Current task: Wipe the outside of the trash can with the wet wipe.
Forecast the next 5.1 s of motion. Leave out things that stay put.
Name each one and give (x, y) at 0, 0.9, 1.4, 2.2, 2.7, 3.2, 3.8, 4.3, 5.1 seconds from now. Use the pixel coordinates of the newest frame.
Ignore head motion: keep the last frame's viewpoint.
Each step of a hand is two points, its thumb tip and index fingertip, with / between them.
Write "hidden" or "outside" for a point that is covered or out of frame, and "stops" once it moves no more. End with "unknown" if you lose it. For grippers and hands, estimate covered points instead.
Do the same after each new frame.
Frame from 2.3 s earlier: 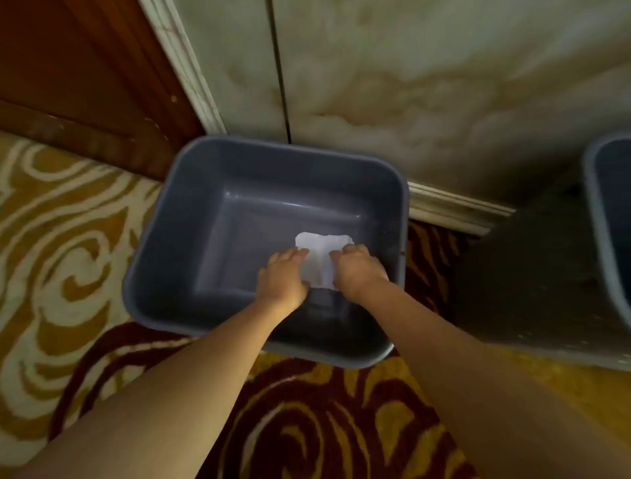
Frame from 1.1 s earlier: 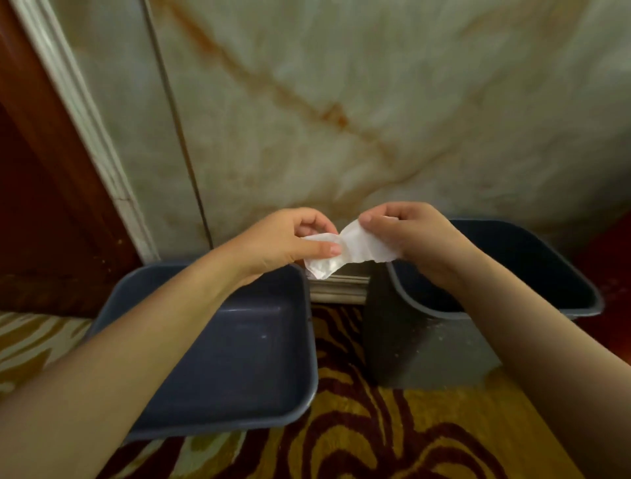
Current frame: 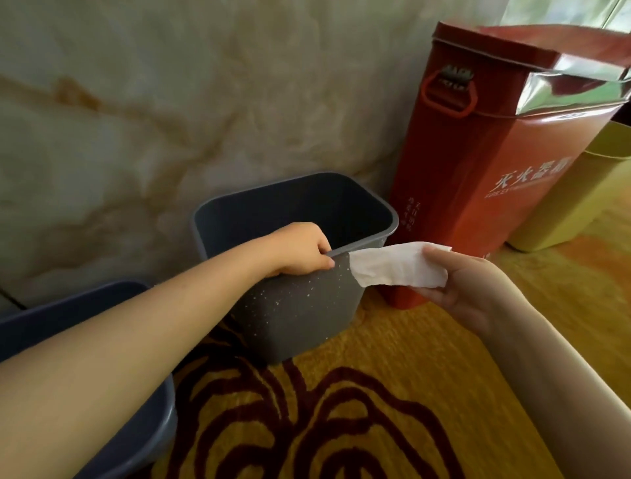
white wet wipe: (399, 265) (315, 227) (299, 253) (255, 279) (351, 337) (306, 342) (367, 387) (258, 357) (408, 433)
gray plastic trash can: (296, 267) (347, 349) (325, 354) (325, 369) (329, 359) (334, 357) (328, 350) (323, 350) (314, 347)
left hand: (336, 260)/(335, 268) (277, 272)/(289, 278) (255, 285)/(265, 288) (234, 273)/(252, 298) (239, 299)/(246, 303) (236, 300)/(241, 306) (236, 301)/(241, 303) stops
right hand: (419, 251)/(415, 253) (280, 253)/(291, 252) (291, 267)/(296, 245) (234, 300)/(242, 279) (346, 371)/(339, 355) (300, 340)/(300, 342) (359, 405)/(355, 390) (257, 378)/(252, 367) (400, 455)/(398, 428)

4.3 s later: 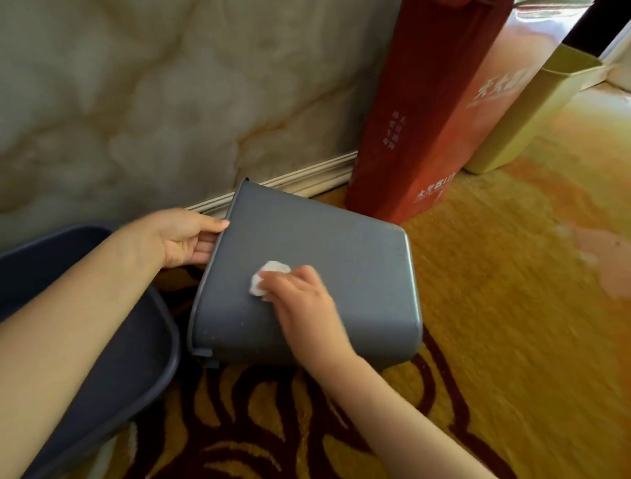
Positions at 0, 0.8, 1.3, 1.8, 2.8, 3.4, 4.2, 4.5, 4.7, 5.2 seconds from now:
white wet wipe: (269, 277) (414, 320) (226, 304) (322, 323) (286, 301) (279, 350) (351, 271) (377, 212) (343, 152) (228, 163)
gray plastic trash can: (306, 281) (300, 280) (304, 284) (306, 281) (308, 282) (309, 281) (308, 278) (310, 234) (314, 233) (310, 248)
left hand: (228, 229)/(234, 232) (227, 228)/(232, 228) (228, 229)/(233, 233) (231, 229)/(235, 231) (235, 215)/(241, 221) (238, 216)/(246, 220) (251, 184)/(252, 193) (242, 143)/(261, 152) (232, 179)/(251, 173) (200, 141)/(244, 162)
right hand: (272, 295)/(265, 287) (408, 338)/(407, 316) (225, 329)/(215, 317) (319, 342)/(318, 327) (292, 320)/(287, 303) (277, 365)/(273, 345) (349, 275)/(347, 266) (385, 195)/(371, 200) (360, 152)/(350, 118) (231, 165)/(227, 165)

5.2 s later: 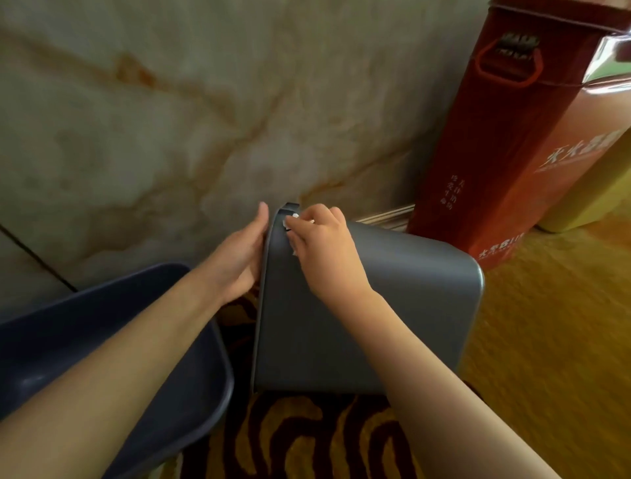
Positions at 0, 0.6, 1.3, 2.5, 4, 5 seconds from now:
white wet wipe: (293, 225) (276, 249) (347, 276) (304, 254) (297, 231) (406, 279)
gray plastic trash can: (360, 308) (366, 312) (361, 314) (376, 298) (377, 298) (373, 294)
left hand: (272, 207)/(306, 223) (282, 222)/(297, 232) (280, 228)/(293, 234) (278, 250)/(302, 262) (289, 234)/(305, 236) (289, 230)/(307, 235)
right hand: (295, 227)/(292, 226) (290, 243)/(284, 231) (361, 285)/(355, 288) (296, 249)/(294, 225) (296, 219)/(301, 231) (405, 278)/(405, 269)

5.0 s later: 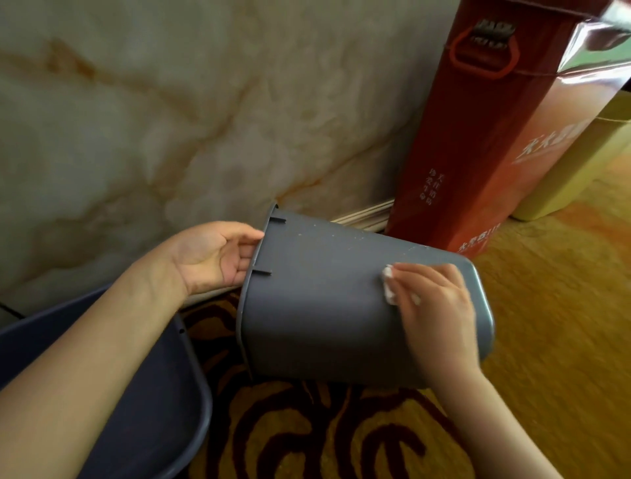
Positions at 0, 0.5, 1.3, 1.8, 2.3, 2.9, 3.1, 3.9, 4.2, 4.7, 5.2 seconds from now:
white wet wipe: (390, 283) (341, 217) (389, 236) (375, 293) (389, 291) (384, 320) (415, 325) (372, 277) (408, 291) (290, 245) (416, 272)
gray plastic trash can: (357, 301) (367, 295) (347, 293) (338, 333) (330, 317) (318, 306) (322, 307) (345, 330) (343, 327) (358, 335) (354, 339)
left hand: (264, 238)/(283, 241) (293, 215)/(311, 217) (292, 216)/(314, 221) (318, 219)/(324, 251) (305, 222)/(310, 259) (268, 251)/(291, 256) (274, 258)/(298, 258) (253, 303)/(274, 299) (273, 283)/(283, 266) (276, 291)/(291, 278) (294, 262)/(303, 266)
right hand: (390, 282)/(389, 272) (346, 211)/(341, 218) (397, 231)/(388, 220) (381, 291)/(368, 290) (394, 290)/(382, 284) (389, 317)/(382, 310) (421, 319)/(414, 314) (385, 274)/(375, 287) (421, 285)/(409, 289) (298, 235)/(292, 244) (422, 263)/(413, 276)

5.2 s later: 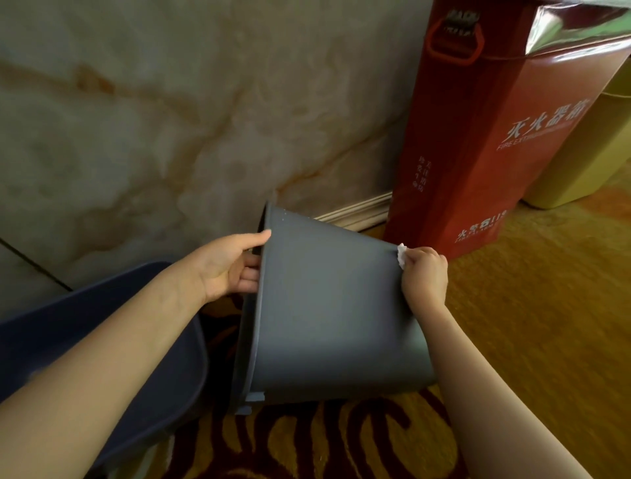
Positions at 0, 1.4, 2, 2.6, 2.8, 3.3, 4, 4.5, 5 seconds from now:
white wet wipe: (402, 256) (355, 191) (418, 256) (395, 369) (416, 299) (433, 332) (413, 356) (379, 243) (246, 224)
gray plastic trash can: (330, 311) (321, 267) (323, 281) (324, 275) (324, 274) (320, 273) (315, 282) (320, 288) (323, 294)
left hand: (276, 242)/(287, 247) (272, 252)/(283, 212) (270, 246)/(297, 216) (274, 231)/(299, 197) (274, 229)/(298, 196) (270, 221)/(289, 193) (244, 162)/(270, 185) (267, 171)/(292, 197) (248, 195)/(273, 208)
right hand: (407, 247)/(401, 259) (369, 202)/(355, 187) (423, 263)/(419, 252) (404, 369)/(402, 364) (414, 304)/(419, 290) (439, 333)/(436, 332) (419, 349)/(427, 347) (377, 236)/(373, 224) (249, 232)/(243, 225)

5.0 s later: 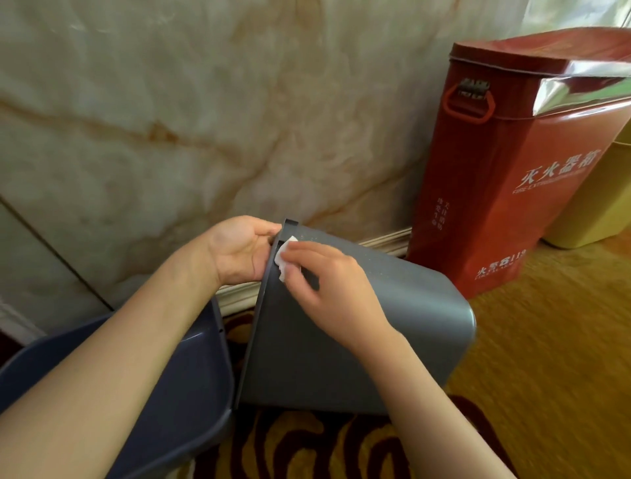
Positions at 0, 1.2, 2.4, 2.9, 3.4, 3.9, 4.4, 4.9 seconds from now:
white wet wipe: (286, 257) (407, 304) (349, 377) (380, 356) (296, 241) (431, 302) (310, 237) (432, 322)
gray plastic trash can: (350, 324) (349, 324) (354, 327) (369, 301) (362, 293) (351, 294) (364, 301) (345, 292)
left hand: (285, 230)/(309, 244) (289, 236)/(308, 243) (282, 235)/(297, 237) (296, 245)/(314, 251) (292, 240)/(312, 243) (291, 232)/(307, 232) (299, 239)/(318, 234) (287, 232)/(304, 229)
right hand: (289, 264)/(282, 258) (405, 319)/(401, 308) (342, 378)/(340, 375) (379, 355)/(378, 351) (307, 238)/(300, 235) (438, 307)/(430, 300) (320, 230)/(311, 232) (432, 330)/(423, 324)

